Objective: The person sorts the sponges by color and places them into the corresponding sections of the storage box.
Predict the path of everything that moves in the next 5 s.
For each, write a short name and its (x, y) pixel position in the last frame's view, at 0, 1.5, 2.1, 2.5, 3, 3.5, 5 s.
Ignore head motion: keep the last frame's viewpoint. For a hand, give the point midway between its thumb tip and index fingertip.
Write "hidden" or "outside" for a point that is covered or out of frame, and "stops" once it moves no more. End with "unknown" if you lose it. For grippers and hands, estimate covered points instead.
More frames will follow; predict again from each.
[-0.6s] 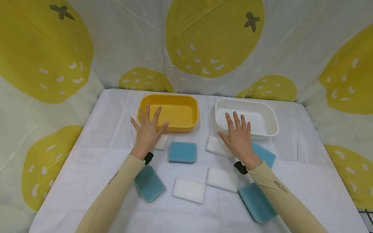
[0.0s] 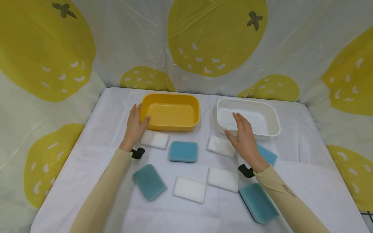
white rectangular sponge: (221, 146) (221, 146) (221, 146) (221, 146) (221, 146) (220, 143) (207, 131)
right hand: (234, 123) (232, 143) (230, 146) (230, 147) (230, 147) (229, 145) (216, 133)

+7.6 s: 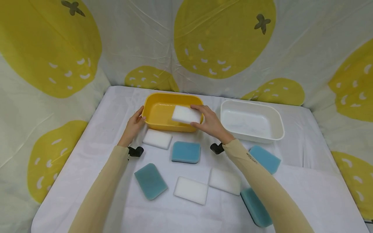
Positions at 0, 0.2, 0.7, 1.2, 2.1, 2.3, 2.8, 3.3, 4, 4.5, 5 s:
right hand: (194, 115) (193, 114) (191, 114) (190, 115) (186, 117) (186, 117) (186, 116) (190, 114) (196, 114) (203, 118) (206, 126)

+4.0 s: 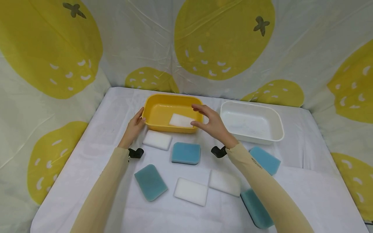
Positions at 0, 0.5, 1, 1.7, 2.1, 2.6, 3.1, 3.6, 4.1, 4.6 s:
right hand: (196, 114) (202, 119) (206, 126) (215, 136) (216, 149) (217, 163) (212, 176) (207, 180) (200, 188) (197, 191)

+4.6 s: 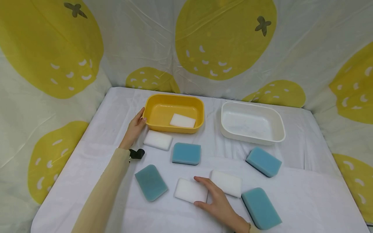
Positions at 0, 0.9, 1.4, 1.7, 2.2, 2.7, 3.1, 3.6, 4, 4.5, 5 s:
white rectangular sponge: (191, 192) (191, 193) (192, 189) (194, 182) (197, 164) (197, 155) (196, 152) (195, 145) (195, 137) (193, 130) (192, 123)
right hand: (197, 191) (197, 195) (198, 190) (200, 183) (204, 166) (204, 156) (203, 153) (201, 145) (201, 137) (199, 130) (198, 124)

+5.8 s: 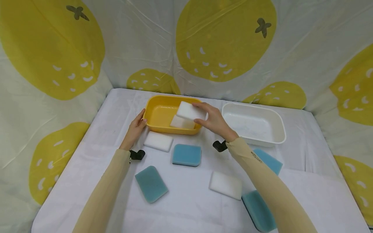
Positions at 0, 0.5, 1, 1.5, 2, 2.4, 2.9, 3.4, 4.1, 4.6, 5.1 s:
right hand: (197, 113) (194, 109) (193, 109) (193, 110) (192, 110) (192, 110) (193, 110) (194, 109) (200, 112) (208, 116) (214, 121)

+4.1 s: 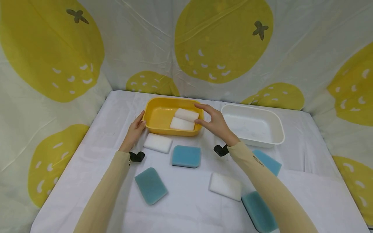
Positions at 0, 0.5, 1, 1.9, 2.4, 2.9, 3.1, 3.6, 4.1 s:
right hand: (199, 113) (207, 117) (213, 122) (230, 134) (237, 141) (242, 150) (244, 153) (246, 161) (244, 168)

